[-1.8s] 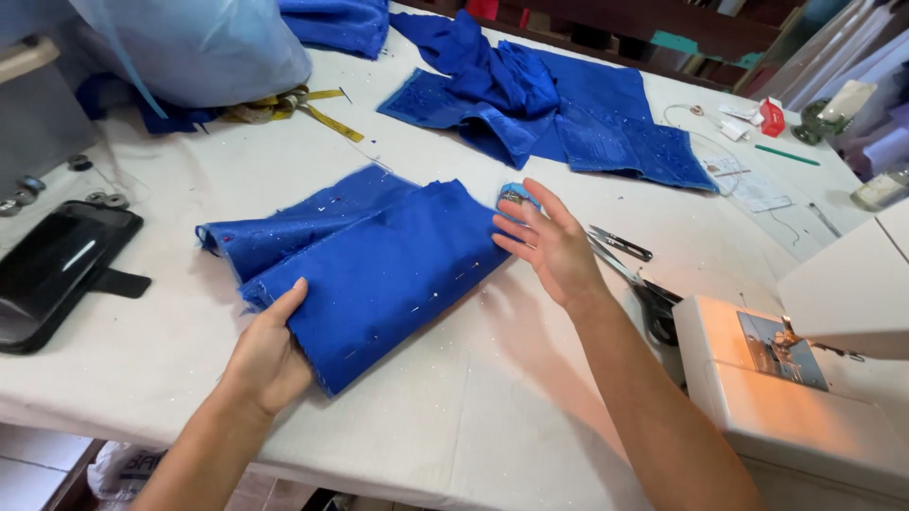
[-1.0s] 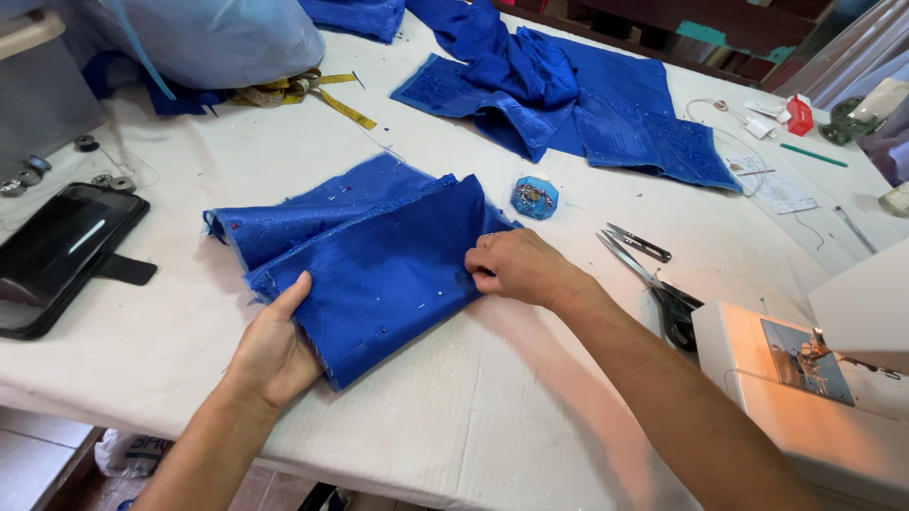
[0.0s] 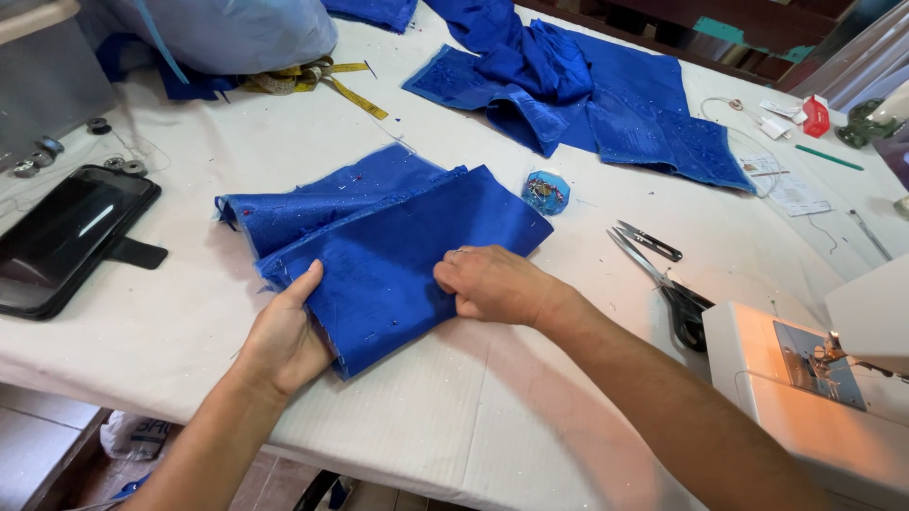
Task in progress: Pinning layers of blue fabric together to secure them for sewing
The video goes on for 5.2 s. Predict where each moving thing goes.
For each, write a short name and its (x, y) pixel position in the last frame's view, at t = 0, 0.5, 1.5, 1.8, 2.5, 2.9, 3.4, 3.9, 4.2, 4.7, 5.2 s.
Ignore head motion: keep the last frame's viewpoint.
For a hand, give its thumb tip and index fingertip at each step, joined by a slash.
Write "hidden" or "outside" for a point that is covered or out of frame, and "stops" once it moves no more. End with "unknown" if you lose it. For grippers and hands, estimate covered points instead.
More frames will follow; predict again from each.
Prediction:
blue satin bodice with lace center panel: (376, 255) (379, 256) (380, 249) (383, 250) (387, 254) (412, 284) (394, 263) (406, 268) (412, 270) (424, 282) (432, 263)
red-headed sewing pin: (389, 325) (389, 325) (389, 325) (386, 320) (603, 303) hidden hidden hidden hidden hidden hidden
left hand: (317, 255)/(353, 263) (317, 255)/(354, 265) (324, 261)/(358, 256) (324, 261)/(360, 257) (356, 282)/(361, 265) (464, 501)/(502, 438) (476, 483)/(504, 451) unknown
right hand: (461, 291)/(457, 292) (518, 316)/(518, 306) (428, 306)/(430, 306) (403, 321)/(408, 317) (614, 310)/(617, 315) (594, 318)/(596, 315) (590, 220)/(596, 214) (534, 180)/(550, 202) (534, 223)/(536, 215) (577, 198)/(551, 199) (599, 158)/(568, 153)

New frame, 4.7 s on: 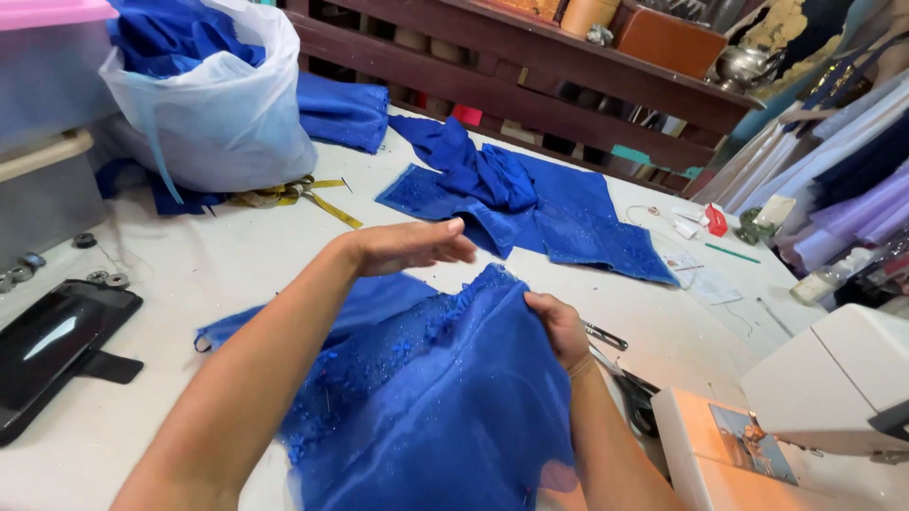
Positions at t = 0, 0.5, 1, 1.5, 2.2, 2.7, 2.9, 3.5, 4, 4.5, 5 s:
blue satin bodice with lace center panel: (398, 376) (416, 362) (436, 360) (457, 326) (429, 318) (410, 248) (428, 215) (432, 247) (441, 239) (460, 234) (451, 253)
left hand: (464, 218)/(478, 247) (487, 321)/(496, 317) (499, 296)/(499, 291) (430, 294)/(426, 273) (301, 269)/(304, 254) (280, 147)/(294, 138) (290, 119)/(284, 118) (316, 170)/(302, 152) (241, 184)/(242, 169) (244, 122)/(237, 151) (223, 124)/(223, 152)
right hand: (533, 294)/(511, 295) (547, 271)/(523, 266) (596, 342)/(572, 313) (669, 218)/(642, 226) (676, 198)/(665, 218) (693, 188)/(672, 196) (696, 196)/(671, 197) (681, 228)/(661, 227) (686, 223)/(664, 225) (730, 237)/(709, 273) (735, 239)/(715, 276)

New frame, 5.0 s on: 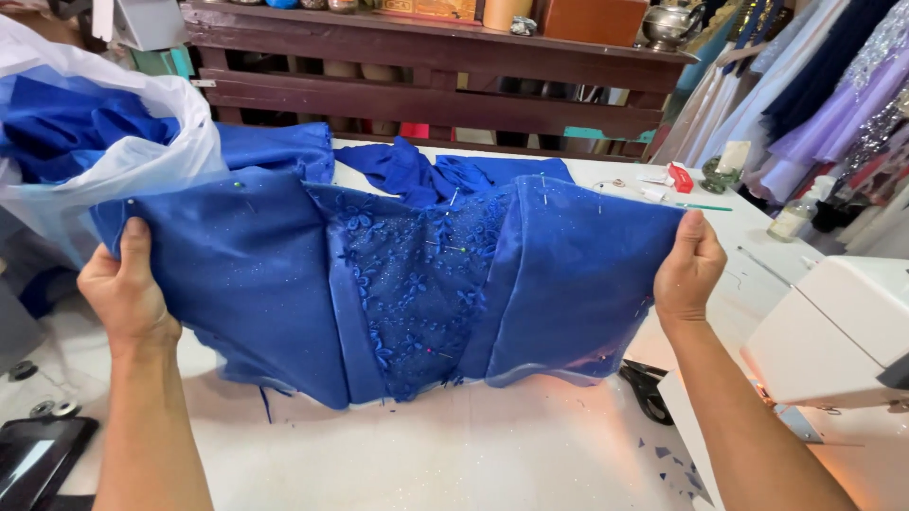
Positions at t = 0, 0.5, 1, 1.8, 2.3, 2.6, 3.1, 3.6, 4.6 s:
blue satin bodice with lace center panel: (412, 298) (411, 294) (414, 296) (411, 308) (410, 308) (410, 306) (410, 306) (413, 305) (393, 299)
left hand: (134, 221)/(143, 249) (138, 224)/(142, 222) (144, 222)/(139, 200) (133, 226)/(140, 203) (138, 228)/(142, 204) (138, 229)/(143, 205) (139, 228)/(139, 210) (141, 228)/(144, 215) (123, 201)/(120, 223)
right hand: (698, 215)/(688, 255) (700, 217)/(690, 259) (697, 215)/(691, 263) (666, 213)/(613, 223) (666, 214)/(615, 217) (666, 212)/(616, 208) (665, 214)/(618, 217) (665, 213)/(622, 219) (673, 210)/(657, 235)

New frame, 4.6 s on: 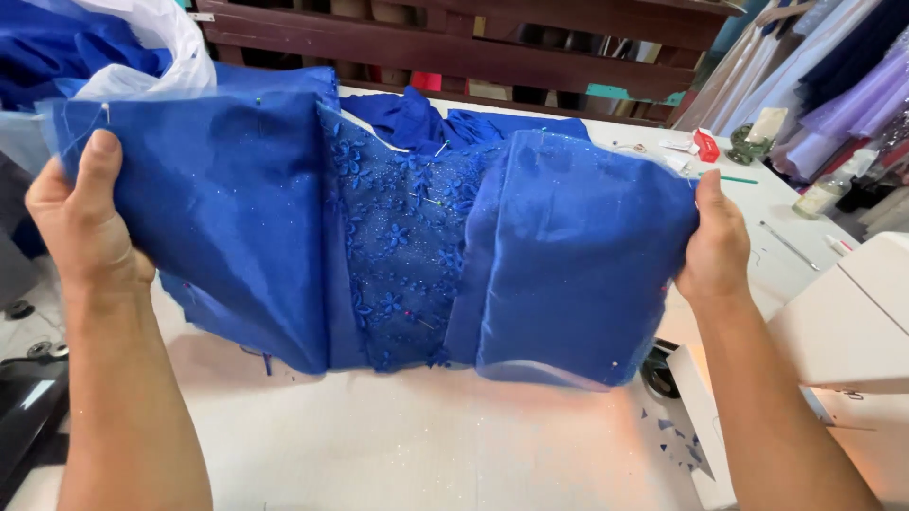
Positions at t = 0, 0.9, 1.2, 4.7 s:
blue satin bodice with lace center panel: (401, 255) (350, 472) (354, 473) (421, 432)
left hand: (107, 132)/(107, 157) (123, 310)/(118, 334) (121, 330)/(119, 356) (161, 418)/(158, 392)
right hand: (711, 174)/(689, 201) (561, 330)/(589, 362) (539, 350)/(573, 354) outside

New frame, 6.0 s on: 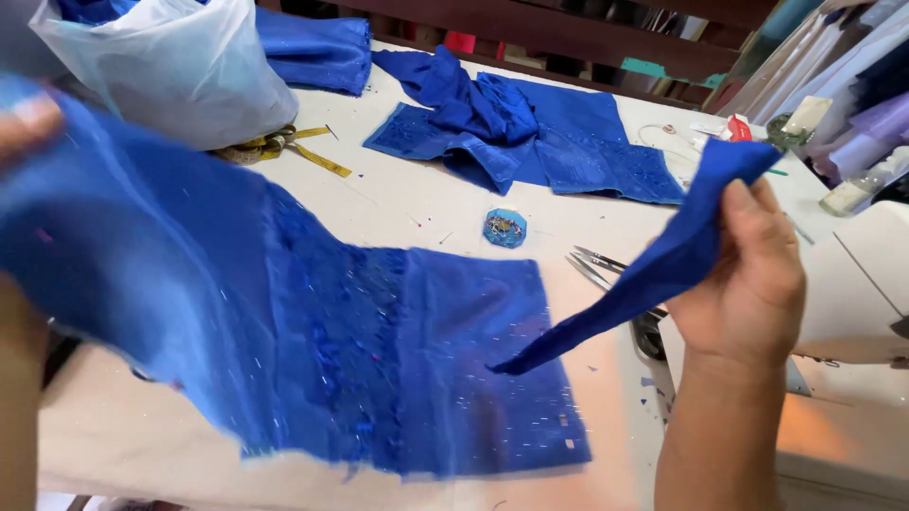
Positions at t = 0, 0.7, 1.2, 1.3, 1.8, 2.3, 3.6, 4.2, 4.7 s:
blue satin bodice with lace center panel: (334, 348) (384, 359) (463, 427) (460, 409) (460, 409) (439, 369) (388, 386) (395, 379) (395, 379)
narrow blue satin strip: (668, 263) hidden hidden hidden (681, 414) (595, 377) (559, 426) hidden hidden
left hand: (99, 166)/(129, 185) (550, 117)/(550, 123) (660, 312)/(648, 333) (648, 320)/(630, 348) (199, 354)/(144, 430) (221, 372)/(186, 389) (155, 364)/(165, 334) (423, 356)/(431, 304) unknown

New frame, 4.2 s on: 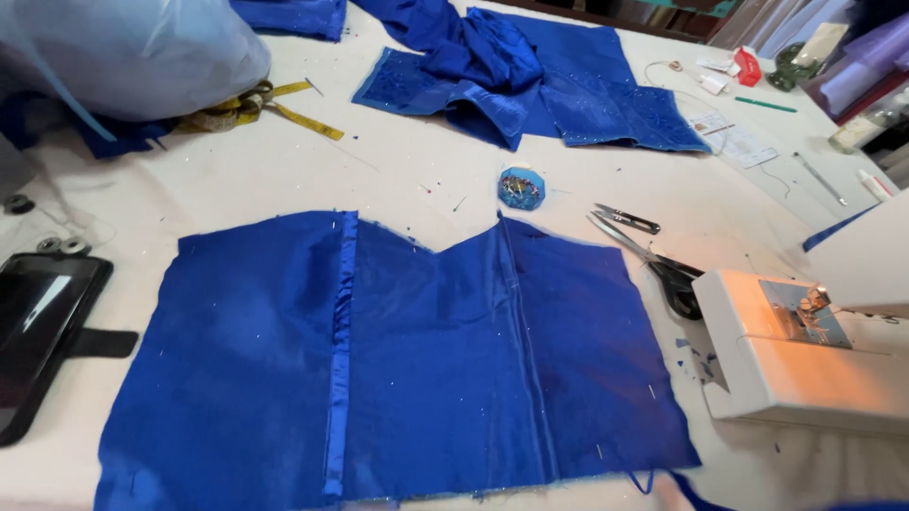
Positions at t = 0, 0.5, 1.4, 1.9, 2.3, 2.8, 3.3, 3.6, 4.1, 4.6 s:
blue satin bodice with lace center panel: (426, 372) (426, 372) (427, 355) (411, 334) (421, 322) stops
narrow blue satin strip: hidden hidden (505, 287) (485, 353) stops

